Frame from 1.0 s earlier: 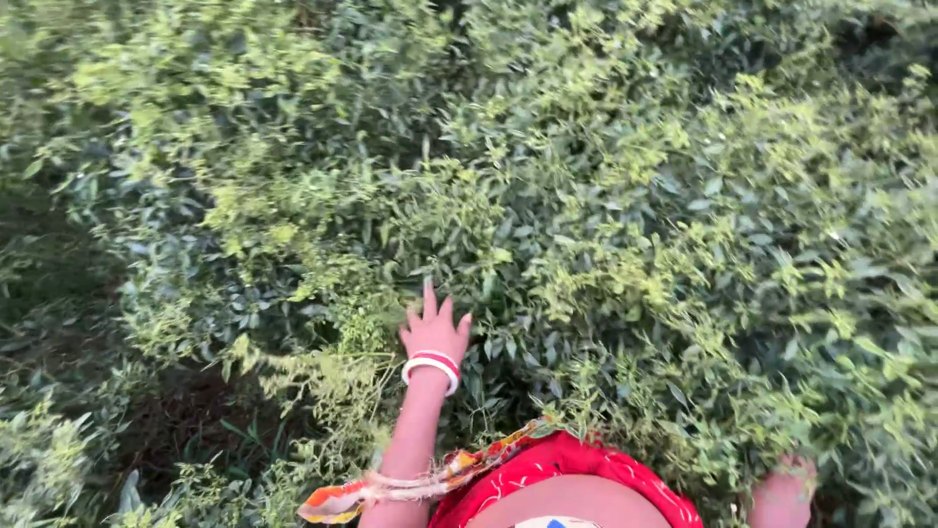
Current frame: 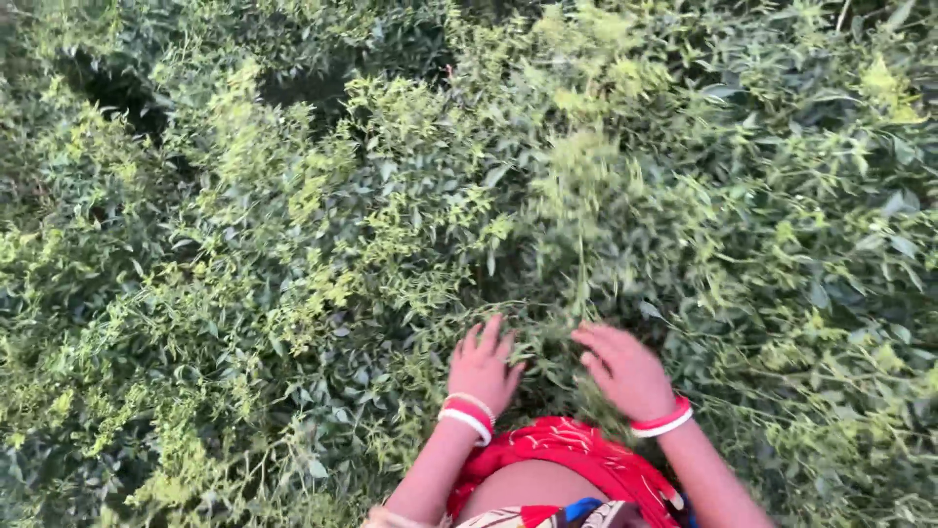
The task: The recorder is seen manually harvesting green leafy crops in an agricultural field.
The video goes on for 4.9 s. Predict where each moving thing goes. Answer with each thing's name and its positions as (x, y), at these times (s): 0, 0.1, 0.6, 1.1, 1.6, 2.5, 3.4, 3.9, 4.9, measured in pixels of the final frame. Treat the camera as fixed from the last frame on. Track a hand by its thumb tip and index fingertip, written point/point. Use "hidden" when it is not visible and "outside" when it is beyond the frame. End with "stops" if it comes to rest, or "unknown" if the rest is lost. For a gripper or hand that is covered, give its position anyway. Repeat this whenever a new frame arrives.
left hand: (522, 369)/(510, 333) (518, 367)/(505, 337) (514, 371)/(500, 341) (548, 351)/(535, 317) (687, 409)/(714, 367) (666, 383)/(670, 342) (660, 377)/(663, 336) (644, 386)/(647, 344) (626, 385)/(647, 337)
right hand: (586, 358)/(578, 335) (632, 320)/(623, 304) (749, 285)/(790, 244) (734, 389)/(745, 337) (739, 380)/(760, 336) (779, 460)/(806, 440) (827, 496)/(855, 505) (827, 498)/(848, 492) unknown

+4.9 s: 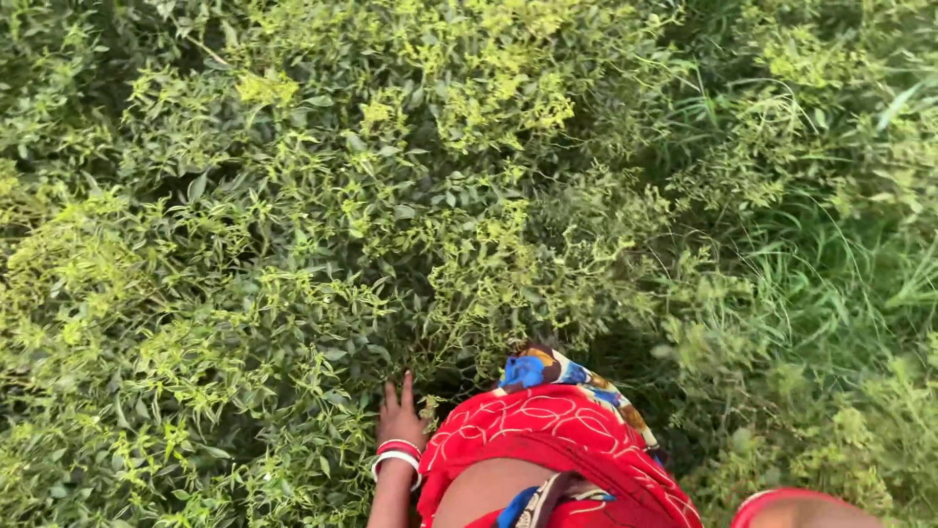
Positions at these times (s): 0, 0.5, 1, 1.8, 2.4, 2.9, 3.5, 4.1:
leafy green crop plant: (498, 117) (498, 117) (498, 117) (498, 117) (498, 117) (568, 89) (524, 117) (474, 202)
left hand: (430, 419)/(406, 372) (432, 397)/(411, 369) (428, 396)/(407, 367) (424, 421)/(400, 401) (434, 440)/(401, 426) (552, 340)/(520, 306) (596, 273)/(567, 244) (523, 283)/(498, 275)

